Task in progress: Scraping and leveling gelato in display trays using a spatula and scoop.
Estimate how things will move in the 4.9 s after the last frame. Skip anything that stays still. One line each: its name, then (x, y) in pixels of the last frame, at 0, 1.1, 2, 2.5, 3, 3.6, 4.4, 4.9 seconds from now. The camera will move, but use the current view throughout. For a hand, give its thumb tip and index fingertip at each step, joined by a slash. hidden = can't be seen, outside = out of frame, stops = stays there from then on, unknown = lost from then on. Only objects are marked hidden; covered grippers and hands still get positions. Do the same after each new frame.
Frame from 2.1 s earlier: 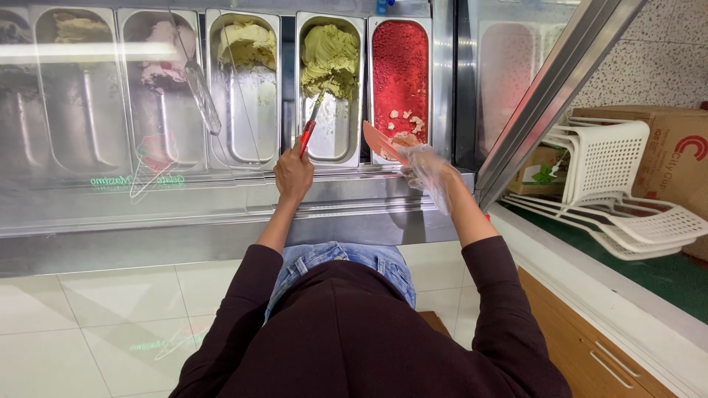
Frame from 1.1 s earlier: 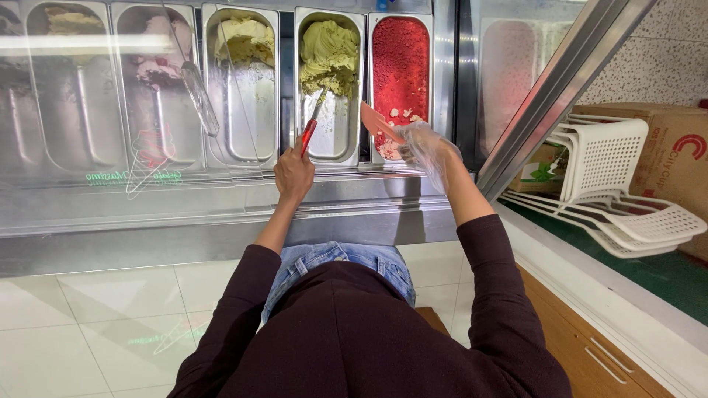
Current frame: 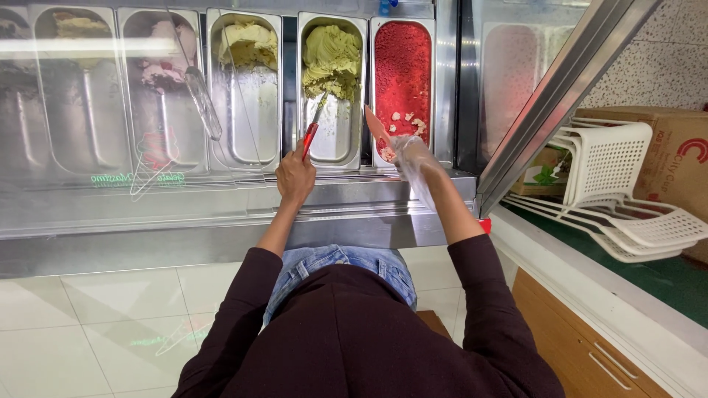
red-handled metal gelato scoop: (313, 126) (313, 125) (312, 121) (311, 121) (319, 127) (314, 105) (311, 117) (313, 116)
pink silicone spatula: (384, 136) (371, 115) (362, 89) (382, 73) (361, 86) (354, 120) (351, 100) (361, 84)
left hand: (307, 155)/(304, 140) (307, 155)/(304, 140) (307, 152)/(300, 135) (306, 153)/(300, 135) (304, 157)/(306, 139) (299, 130)/(307, 114) (296, 141)/(304, 128) (297, 143)/(306, 129)
right hand: (392, 133)/(390, 147) (371, 129)/(378, 138) (386, 65)/(386, 67) (393, 68)/(403, 75) (369, 102)/(371, 104) (377, 142)/(375, 126) (354, 109)/(364, 114) (361, 84)/(373, 111)

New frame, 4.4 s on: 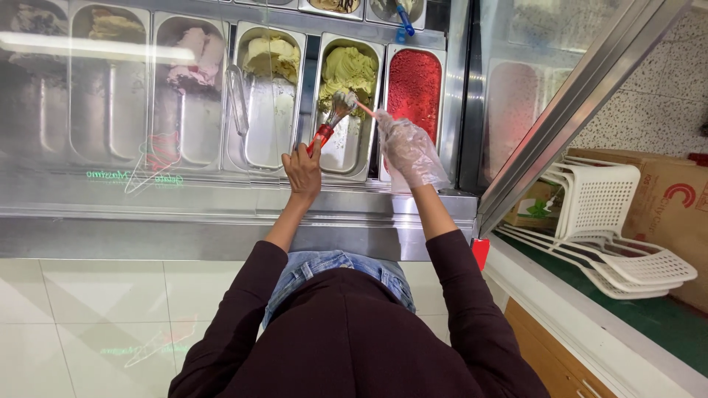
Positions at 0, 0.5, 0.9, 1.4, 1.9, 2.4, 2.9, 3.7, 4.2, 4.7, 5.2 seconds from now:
red-handled metal gelato scoop: (327, 127) (330, 125) (331, 128) (331, 123) (318, 109) (328, 116) (336, 109) (337, 80) (330, 87) (332, 88) (315, 114)
pink silicone spatula: (371, 113) (382, 99) (370, 119) (383, 101) (357, 126) (379, 103) (371, 108) (372, 134) (364, 121) (370, 114) (370, 109)
left hand: (311, 149)/(320, 136) (312, 150)/(323, 137) (312, 145)/(324, 136) (309, 144)/(320, 135) (311, 134)/(312, 128) (320, 143)/(319, 134) (316, 135)/(322, 114) (320, 115)/(324, 92) (308, 108)/(321, 94) (312, 111)/(328, 99) (309, 154)/(307, 132)
right hand: (373, 121)/(381, 127) (382, 98)/(389, 125) (382, 128)/(379, 129) (391, 110)/(391, 116) (368, 144)/(366, 134) (380, 125)/(381, 117) (380, 127)/(378, 123) (381, 153)/(383, 150) (369, 151)/(373, 142) (401, 146)/(391, 126) (389, 117)/(384, 119)

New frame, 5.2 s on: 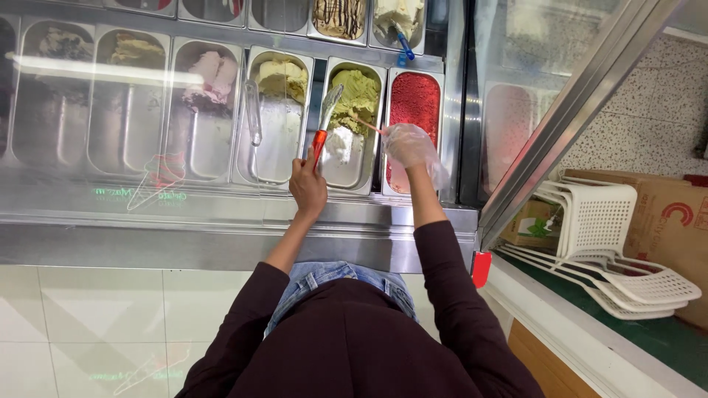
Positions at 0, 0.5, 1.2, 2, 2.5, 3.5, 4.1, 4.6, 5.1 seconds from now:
red-handled metal gelato scoop: (322, 132) (322, 148) (323, 149) (332, 139) (350, 187) outside outside hidden hidden
pink silicone spatula: (374, 128) (374, 103) (383, 109) (405, 99) (440, 162) (54, 205) (5, 179) outside outside
left hand: (316, 169)/(314, 148) (317, 185)/(311, 166) (318, 183)/(313, 164) (322, 171)/(322, 150) (338, 206)/(334, 193) (1, 368)/(2, 359) outside outside outside
right hand: (392, 135)/(388, 137) (378, 83)/(383, 83) (389, 92)/(390, 95) (437, 99)/(426, 92) (431, 181)/(439, 171) (106, 200)/(84, 219) (18, 196)/(13, 190) outside outside

